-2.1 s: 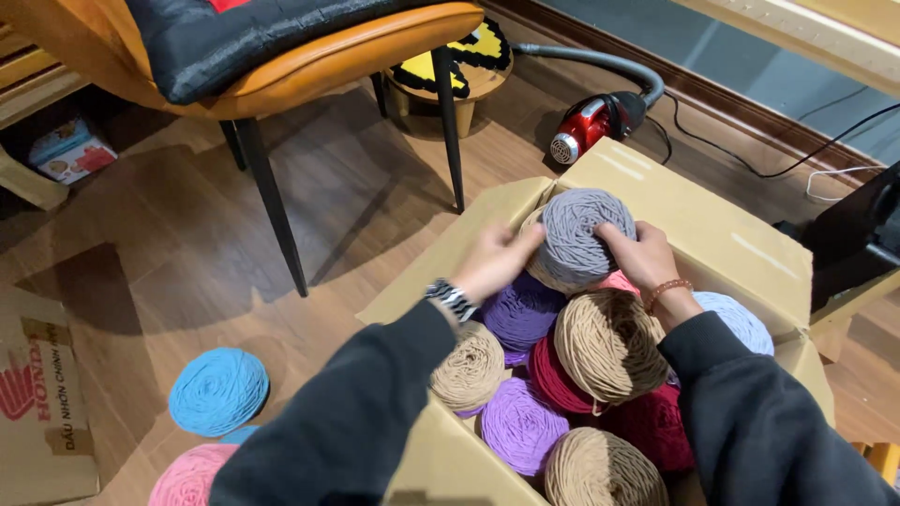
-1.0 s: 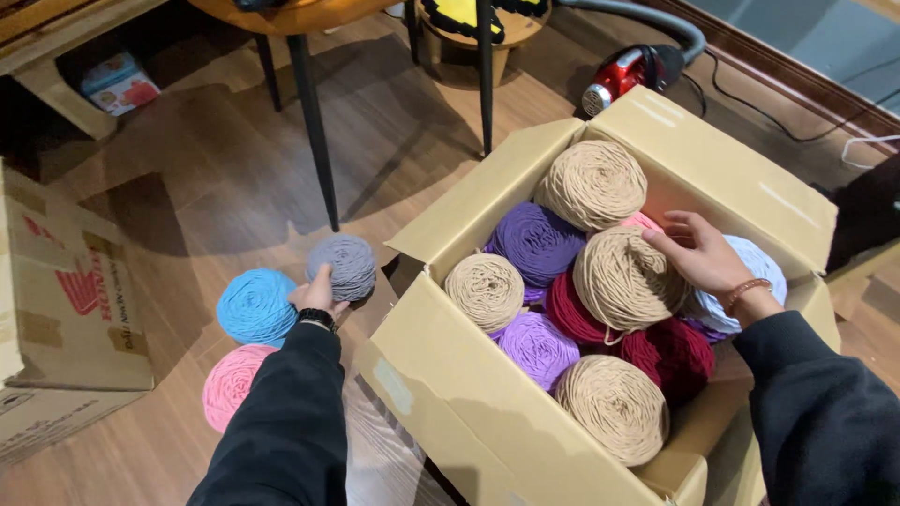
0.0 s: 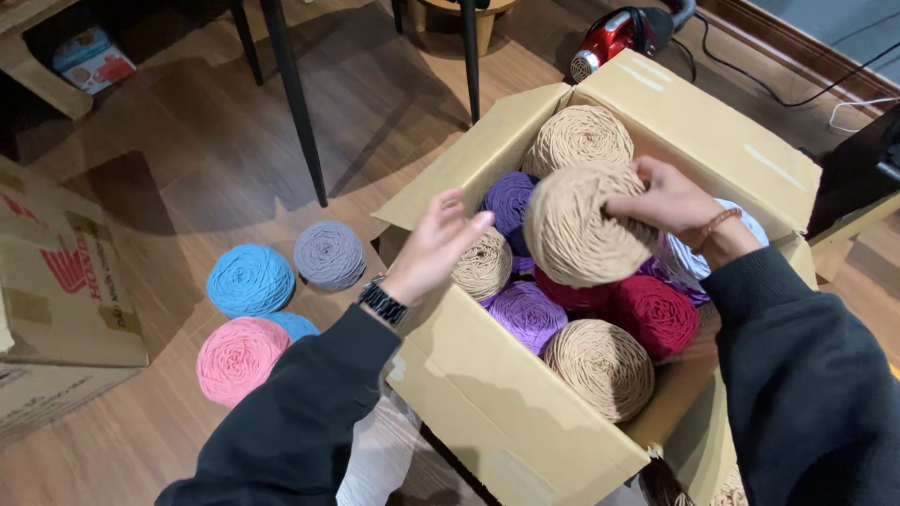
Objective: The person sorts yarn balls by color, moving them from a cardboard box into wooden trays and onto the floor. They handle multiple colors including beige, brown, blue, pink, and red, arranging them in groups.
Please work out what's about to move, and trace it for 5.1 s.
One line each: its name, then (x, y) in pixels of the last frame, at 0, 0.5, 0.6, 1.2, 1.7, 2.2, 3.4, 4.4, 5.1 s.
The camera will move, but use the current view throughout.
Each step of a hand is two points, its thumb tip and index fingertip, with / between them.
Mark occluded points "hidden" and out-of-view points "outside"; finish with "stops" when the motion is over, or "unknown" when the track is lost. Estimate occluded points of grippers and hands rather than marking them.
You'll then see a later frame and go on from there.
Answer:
beige yarn ball: (589, 225) (505, 217) (487, 217) (137, 338) (127, 433) (192, 407) stops
dark red yarn ball: (570, 291) (570, 291) (570, 291) (570, 291) (570, 291) (570, 291) (579, 267) (518, 171) (506, 174)
pale blue yarn ball: (714, 246) (714, 246) (714, 246) (714, 246) (714, 246) (714, 246) (714, 246) (712, 240) (699, 233)
left hand: (491, 212)/(458, 189) (472, 206)/(454, 195) (447, 212)/(448, 203) (130, 358)/(152, 333) (144, 450)/(157, 430) (111, 453)/(63, 478) (588, 257)/(546, 265) (510, 171)/(493, 175) (493, 171)/(486, 185)
right hand: (598, 210)/(613, 188) (502, 186)/(533, 160) (513, 149)/(527, 156) (501, 201)/(498, 202) (536, 200)/(529, 203) (674, 177)/(665, 181) (621, 320)/(619, 289) (713, 266)/(738, 229) (683, 269)/(732, 198)

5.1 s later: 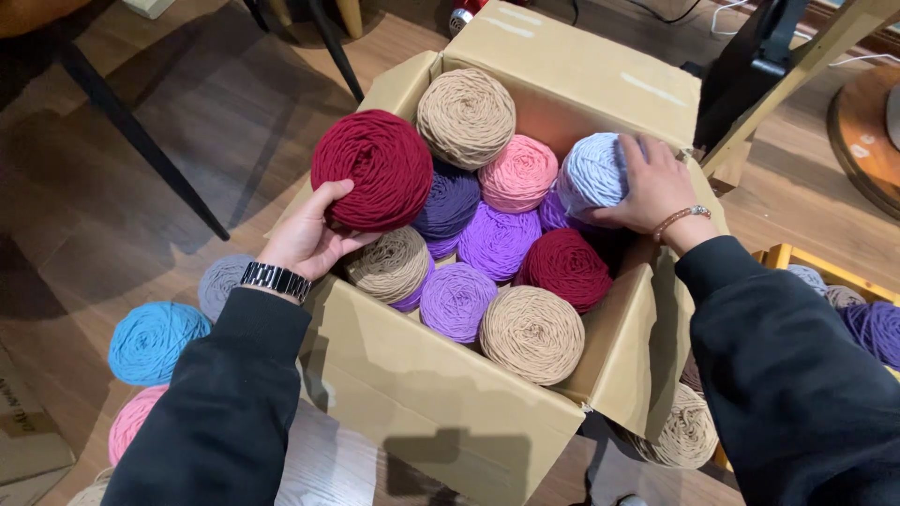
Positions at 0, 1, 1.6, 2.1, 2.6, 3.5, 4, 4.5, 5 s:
dark red yarn ball: (371, 170) (400, 185) (410, 181) (404, 170) (408, 173) (416, 168) (406, 154) (399, 167) (401, 183)
pale blue yarn ball: (598, 177) (598, 174) (670, 141) (520, 308) (539, 318) stops
bright purple yarn ball: (557, 211) (557, 211) (557, 211) (557, 211) (584, 196) (582, 194) (579, 188) (592, 197) (599, 203)
left hand: (355, 172)/(365, 184) (383, 188)/(381, 196) (390, 192)/(393, 180) (391, 171)/(387, 179) (393, 175)/(392, 183) (399, 176)/(402, 182) (389, 164)/(392, 173) (383, 172)/(381, 180) (386, 184)/(378, 189)
right hand: (592, 215)/(620, 134) (580, 194)/(631, 115) (681, 141)/(710, 88) (536, 369)/(509, 260) (558, 213)/(545, 204) (599, 225)/(586, 213) (579, 227)/(556, 209) (614, 217)/(597, 193) (591, 235)/(582, 207)

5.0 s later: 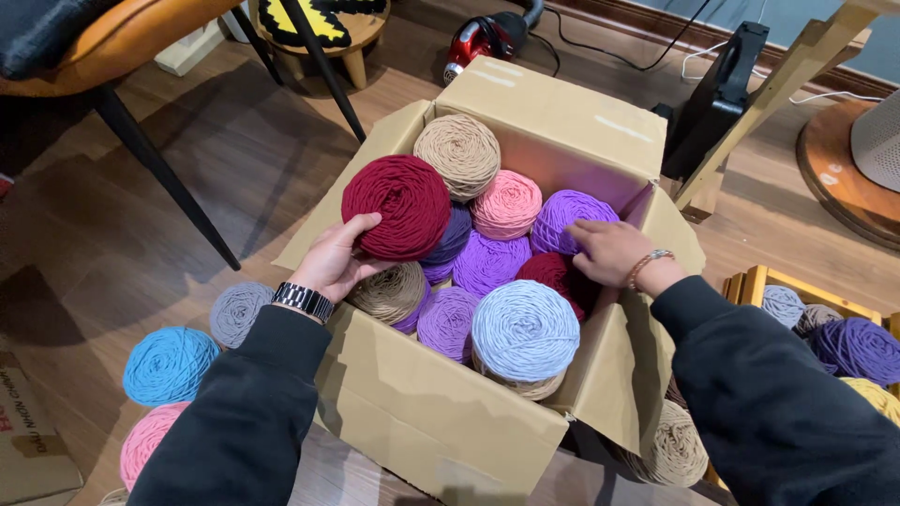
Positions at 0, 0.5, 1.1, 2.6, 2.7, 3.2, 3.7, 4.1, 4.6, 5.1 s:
dark red yarn ball: (395, 208) (326, 184) (315, 194) (369, 184) (363, 185) (335, 180) stops
large beige yarn ball: (456, 156) (456, 156) (451, 153) (580, 193) (581, 194) (580, 195) (582, 196) (584, 195) (585, 195) (535, 183)
left hand: (383, 209)/(377, 216) (317, 189)/(320, 199) (302, 199)/(310, 209) (353, 190)/(359, 200) (348, 190)/(355, 199) (321, 182)/(326, 194) stops
right hand: (575, 257)/(567, 231) (505, 196)/(520, 178) (453, 155)/(478, 170) (597, 179)/(610, 174) (597, 177)/(611, 172) (600, 182)/(610, 175) (606, 183)/(614, 177) (606, 183)/(614, 178) (611, 183)/(618, 177) (548, 181)/(553, 182)

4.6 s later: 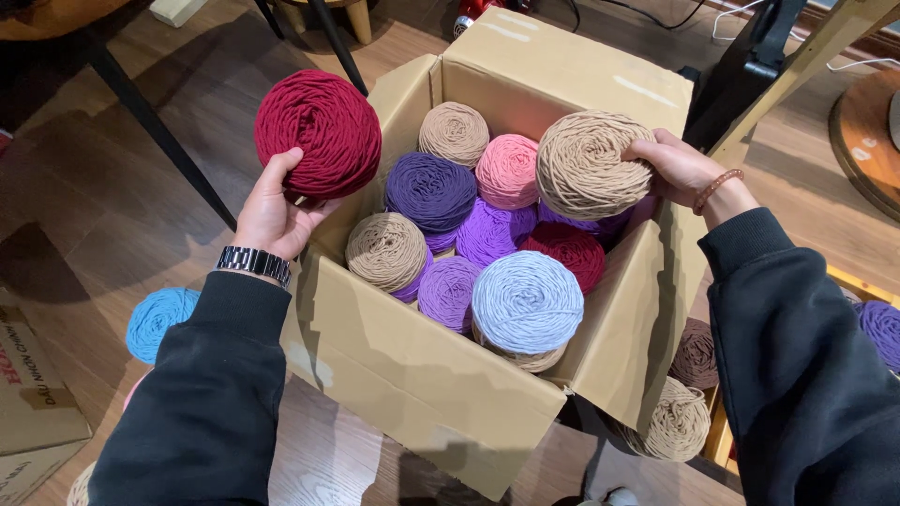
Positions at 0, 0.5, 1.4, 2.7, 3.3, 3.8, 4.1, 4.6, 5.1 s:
dark red yarn ball: (318, 134) (318, 137) (420, 171) stops
pale blue yarn ball: (527, 302) (527, 302) (527, 302) (527, 302) (527, 302) (532, 311) (538, 320) (438, 228) (419, 200)
large beige yarn ball: (595, 164) (541, 151) (520, 146) stops
beige yarn ball: (525, 358) (525, 358) (525, 358) (525, 358) (525, 358) (525, 358) (525, 358) (525, 358) (517, 338)
left hand: (302, 137)/(312, 151) (304, 139)/(312, 152) (404, 167)/(400, 183) (399, 189)/(393, 193) (367, 204)/(365, 211) (542, 307)/(526, 290) (535, 328)/(505, 285) (434, 230)/(395, 216) (408, 201)/(372, 197)
right hand: (623, 152)/(631, 147) (555, 148)/(561, 150) (548, 123)/(565, 134) (513, 172)/(508, 174) (562, 162)/(562, 193) (561, 244)/(558, 244) (610, 240)/(601, 240) (543, 280)/(542, 262) (521, 328)/(486, 311)

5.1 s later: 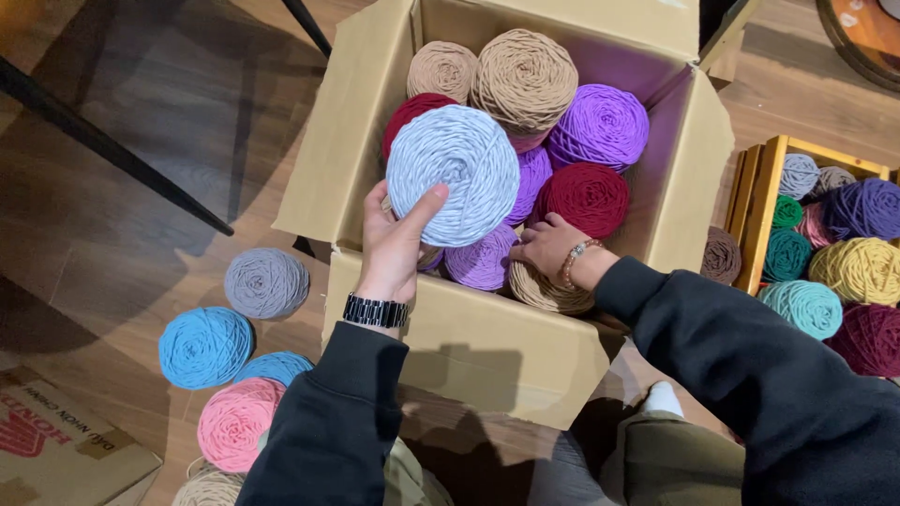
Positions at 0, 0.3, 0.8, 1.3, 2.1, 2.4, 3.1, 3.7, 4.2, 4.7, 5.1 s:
pale blue yarn ball: (451, 176) (440, 174) (448, 172) (449, 173) (459, 181) (463, 184) (460, 185) (464, 186) stops
beige yarn ball: (550, 278) (551, 251) (708, 113) (702, 117) (523, 253) (533, 258) (540, 253) (542, 266) stops
left hand: (448, 184)/(392, 177) (436, 183)/(382, 178) (440, 187)/(396, 175) (442, 187)/(398, 175) (473, 183)/(412, 174) (471, 191)/(415, 181) (467, 190)/(413, 182) (471, 191)/(421, 180) (462, 197)/(430, 179) stops
right hand: (551, 267)/(511, 256) (565, 236)/(530, 198) (742, 128)/(735, 81) (732, 128)/(725, 81) (539, 247)/(535, 220) (548, 256)/(545, 228) (548, 248)/(552, 221) (548, 267)/(550, 228) (547, 249)/(536, 227) (550, 258)/(535, 223) (549, 257)/(535, 223)

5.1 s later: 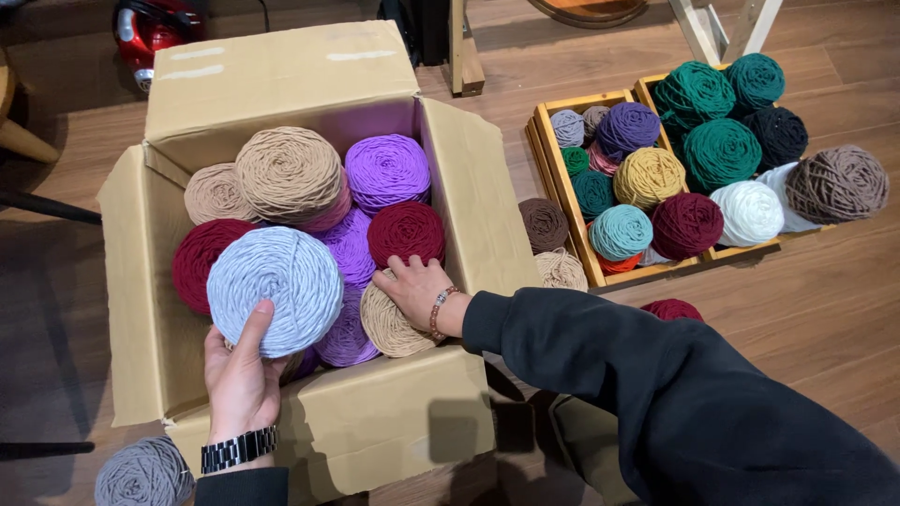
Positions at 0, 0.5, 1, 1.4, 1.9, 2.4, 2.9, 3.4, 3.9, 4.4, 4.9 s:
pale blue yarn ball: (274, 291) (301, 269) (281, 277) (269, 286) (275, 282) (273, 286) (276, 287) (303, 282) (315, 280) (314, 281) (309, 287)
left hand: (264, 307)/(238, 299) (293, 283)/(271, 269) (273, 293)/(249, 281) (264, 293)/(225, 304) (274, 286)/(227, 303) (271, 290)/(221, 306) (275, 290)/(227, 305) (299, 285)/(256, 293) (313, 281)/(273, 287) (312, 284)/(274, 289) (304, 289)/(269, 294)
right hand: (408, 298)/(379, 275) (378, 319)/(377, 290) (384, 315)/(379, 295) (391, 302)/(379, 290) (392, 283)/(379, 274) (418, 253)/(413, 241) stops

